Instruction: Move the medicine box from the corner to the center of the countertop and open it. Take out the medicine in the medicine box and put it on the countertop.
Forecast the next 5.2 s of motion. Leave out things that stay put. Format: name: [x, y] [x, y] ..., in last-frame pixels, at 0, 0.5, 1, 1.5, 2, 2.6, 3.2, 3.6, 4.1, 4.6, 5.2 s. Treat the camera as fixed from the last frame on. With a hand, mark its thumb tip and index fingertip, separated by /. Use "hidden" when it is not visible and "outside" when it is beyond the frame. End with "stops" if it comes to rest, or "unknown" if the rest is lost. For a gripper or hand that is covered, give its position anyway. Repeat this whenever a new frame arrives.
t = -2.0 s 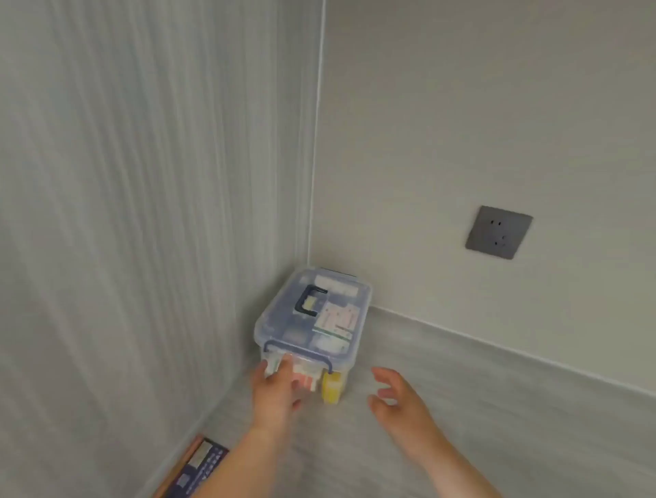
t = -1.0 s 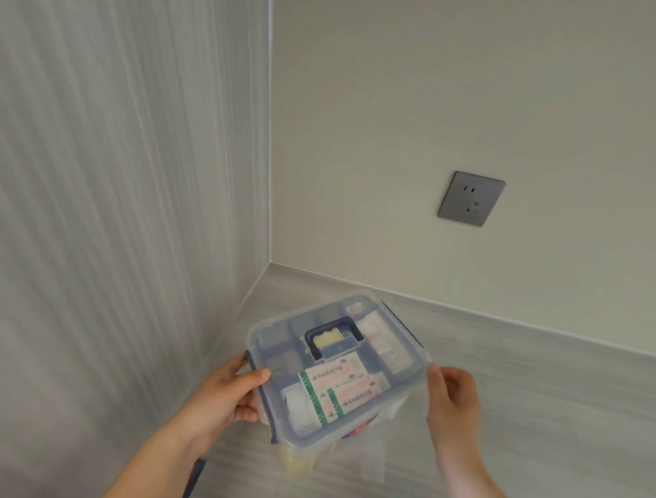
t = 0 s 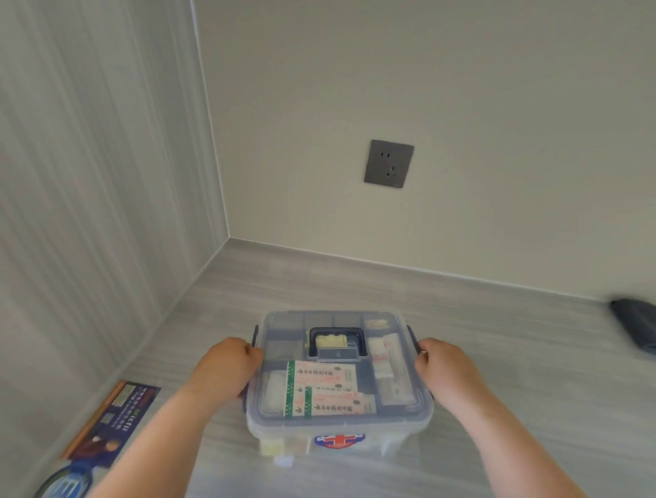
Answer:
clear lid with blue handle: [338, 368] [337, 368] [337, 369] [339, 368] [337, 365] [398, 275] [395, 305] stops
blue-gray compartment tray with bandages: [338, 372] [337, 373] [341, 371] [341, 371] [341, 371] [341, 371] [341, 371] [341, 371] [336, 364] [334, 284] [302, 272]
left hand: [250, 348]/[251, 371] [228, 367]/[249, 361] [227, 357]/[235, 343] [252, 361]/[250, 331] [233, 382]/[242, 334] [300, 345]/[288, 305] [306, 345]/[289, 309] [290, 358]/[286, 326] [276, 373]/[259, 337] [270, 364]/[264, 327] [236, 372]/[230, 325]
right hand: [423, 348]/[415, 351] [432, 362]/[413, 368] [450, 338]/[445, 332] [347, 325]/[347, 320] [343, 327]/[334, 316] [399, 257]/[396, 254] [405, 298]/[409, 280] [363, 326]/[352, 309] [364, 325]/[349, 326] [370, 266]/[362, 266] [338, 267]/[330, 267]

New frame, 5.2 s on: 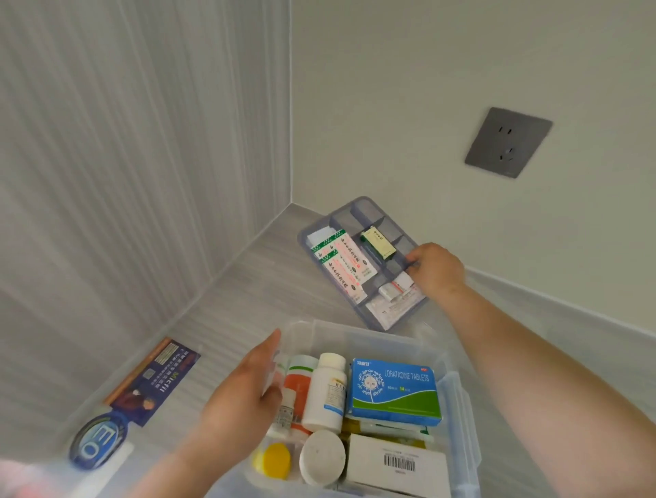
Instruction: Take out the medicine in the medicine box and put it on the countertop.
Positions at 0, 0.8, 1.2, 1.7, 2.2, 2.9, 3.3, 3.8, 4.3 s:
blue-gray compartment tray with bandages: [366, 264] [344, 294] [347, 304] stops
white pill bottle with blue stripe: [326, 393] [326, 393] [326, 393] [310, 417] [523, 378] [510, 463] [522, 470] stops
left hand: [274, 372]/[276, 316] [276, 367]/[274, 315] [272, 377]/[269, 324] [269, 381]/[265, 329] [291, 392]/[299, 352] [282, 400]/[298, 367] [260, 396]/[273, 356] stops
right hand: [411, 267]/[400, 264] [386, 292]/[381, 268] [347, 383]/[308, 354] [324, 405]/[294, 370] [499, 392]/[514, 344] [486, 461]/[504, 388] [354, 440]/[336, 383] [299, 475]/[281, 407] [270, 430]/[275, 381]

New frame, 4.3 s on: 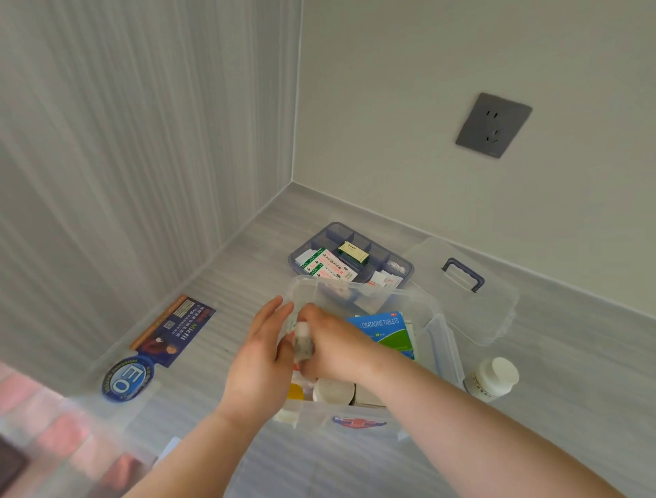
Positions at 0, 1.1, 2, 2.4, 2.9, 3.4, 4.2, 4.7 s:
clear plastic medicine box: [369, 357] [369, 357] [369, 357] [369, 357] [369, 357] [334, 348] [332, 346] [338, 338]
small white pill bottle: [302, 341] [475, 441] stops
blue and green loratadine tablet box: [381, 337] [381, 337] [355, 343] [370, 342] [424, 320] [434, 457] [428, 469] [428, 469]
orange vitamin bottle with white cap: [304, 345] [304, 345] [304, 345] [304, 345] [304, 345] [304, 345] [304, 345] [275, 349]
left hand: [279, 330]/[291, 296] [283, 336]/[300, 312] [288, 334]/[302, 314] [289, 332]/[309, 317] [271, 339]/[299, 320] [249, 344]/[270, 317] [256, 345]/[266, 318] [260, 351]/[277, 324]
right hand: [291, 359]/[292, 322] [462, 438]/[479, 391] [319, 334]/[309, 338] [347, 362]/[341, 316] [402, 347]/[411, 278] [417, 480]/[427, 411] [328, 331]/[316, 308] [281, 379]/[252, 310]

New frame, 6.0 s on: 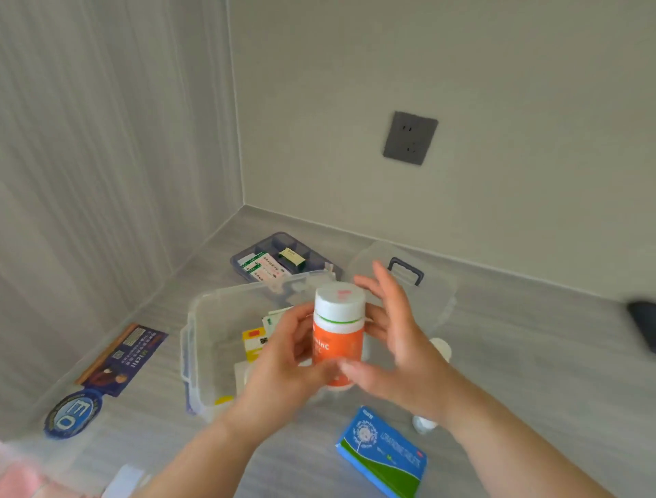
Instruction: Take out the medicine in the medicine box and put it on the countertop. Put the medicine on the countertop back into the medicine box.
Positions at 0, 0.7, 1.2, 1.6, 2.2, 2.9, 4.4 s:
white pill bottle with blue stripe: [439, 352] [439, 352] [439, 352] [439, 352] [439, 352] [439, 352] [438, 338]
blue and green loratadine tablet box: [381, 453] [381, 453] [381, 453] [381, 453] [377, 447] [287, 300] [299, 319]
orange vitamin bottle with white cap: [338, 336] [539, 437] [524, 425] [526, 420] stops
left hand: [356, 373]/[333, 312] [419, 389]/[396, 377] [383, 366]/[353, 357] [386, 373]/[355, 359] [245, 359]/[241, 355] [227, 365]/[243, 345] [222, 377]/[212, 340]
right hand: [332, 369]/[366, 263] [517, 436]/[543, 399] [505, 433]/[534, 391] [524, 432]/[548, 402] [376, 468]/[373, 403] [295, 320]/[274, 265] [426, 336]/[445, 321]

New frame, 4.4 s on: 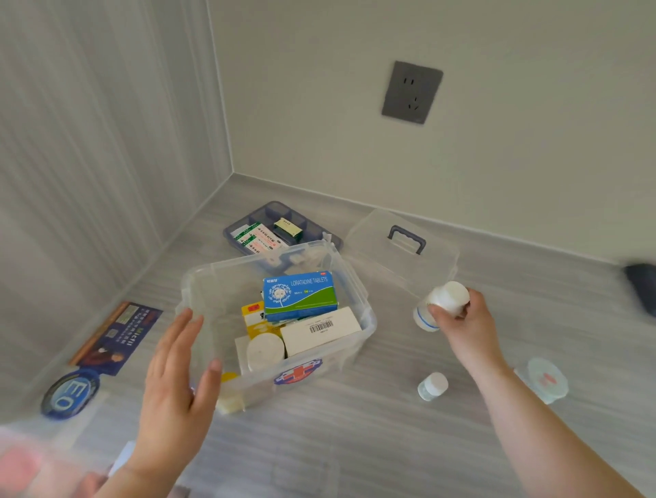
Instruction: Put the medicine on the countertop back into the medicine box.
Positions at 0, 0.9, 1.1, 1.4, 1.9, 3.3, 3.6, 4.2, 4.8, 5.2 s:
white pill bottle with blue stripe: [441, 306] [226, 349] [228, 349] [210, 332] stops
small white pill bottle: [433, 386] [433, 386] [433, 386] [433, 386] [433, 386] [227, 348] [230, 353] [232, 329] [227, 324] [227, 324]
left hand: [220, 356]/[206, 317] [213, 354]/[206, 313] [214, 353]/[204, 310] [212, 355]/[210, 315] [274, 366]/[277, 360] [211, 378]/[198, 316] [217, 374]/[201, 319] [216, 376]/[203, 317] [225, 371]/[223, 333] [221, 340]/[226, 315]
right hand: [429, 304]/[448, 288] [203, 329]/[222, 302] [206, 323]/[227, 311] [207, 302]/[214, 282] [421, 380]/[433, 332] [224, 353]/[220, 339] [229, 353]/[220, 343] [222, 318]/[229, 306] [308, 260]/[309, 243] [322, 269]/[327, 250]

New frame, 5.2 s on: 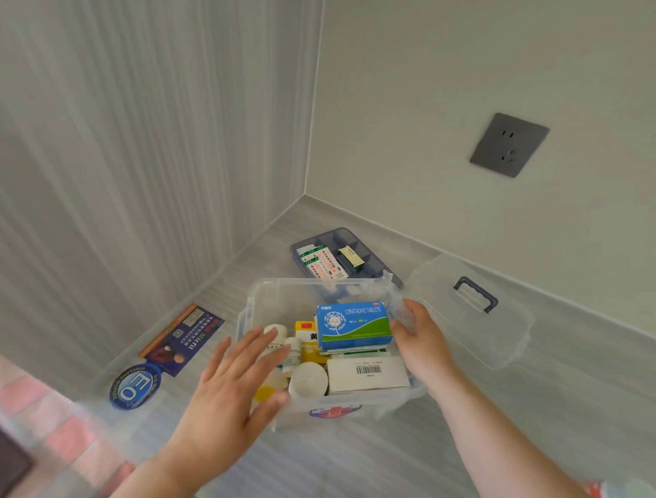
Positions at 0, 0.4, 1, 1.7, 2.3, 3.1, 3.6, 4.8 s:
clear plastic medicine box: [330, 351] [321, 349] [322, 348] [322, 348] [322, 348] [322, 348] [323, 353] [315, 349]
blue-gray compartment tray with bandages: [343, 265] [343, 265] [337, 262] [379, 224] [356, 255] [329, 328] [322, 333] [315, 329]
left hand: [297, 383]/[294, 349] [293, 272]/[294, 249] [292, 283]/[291, 286] [286, 270]/[291, 259] [251, 262]/[260, 250] [244, 327]/[236, 293] [244, 335]/[238, 300] [252, 331]/[241, 313]
right hand: [390, 316]/[396, 296] [395, 279]/[390, 279] [371, 265]/[367, 266] [416, 218]/[407, 219] [393, 221]/[383, 226] [340, 284]/[332, 284] [384, 317]/[385, 303] [469, 306]/[474, 295]

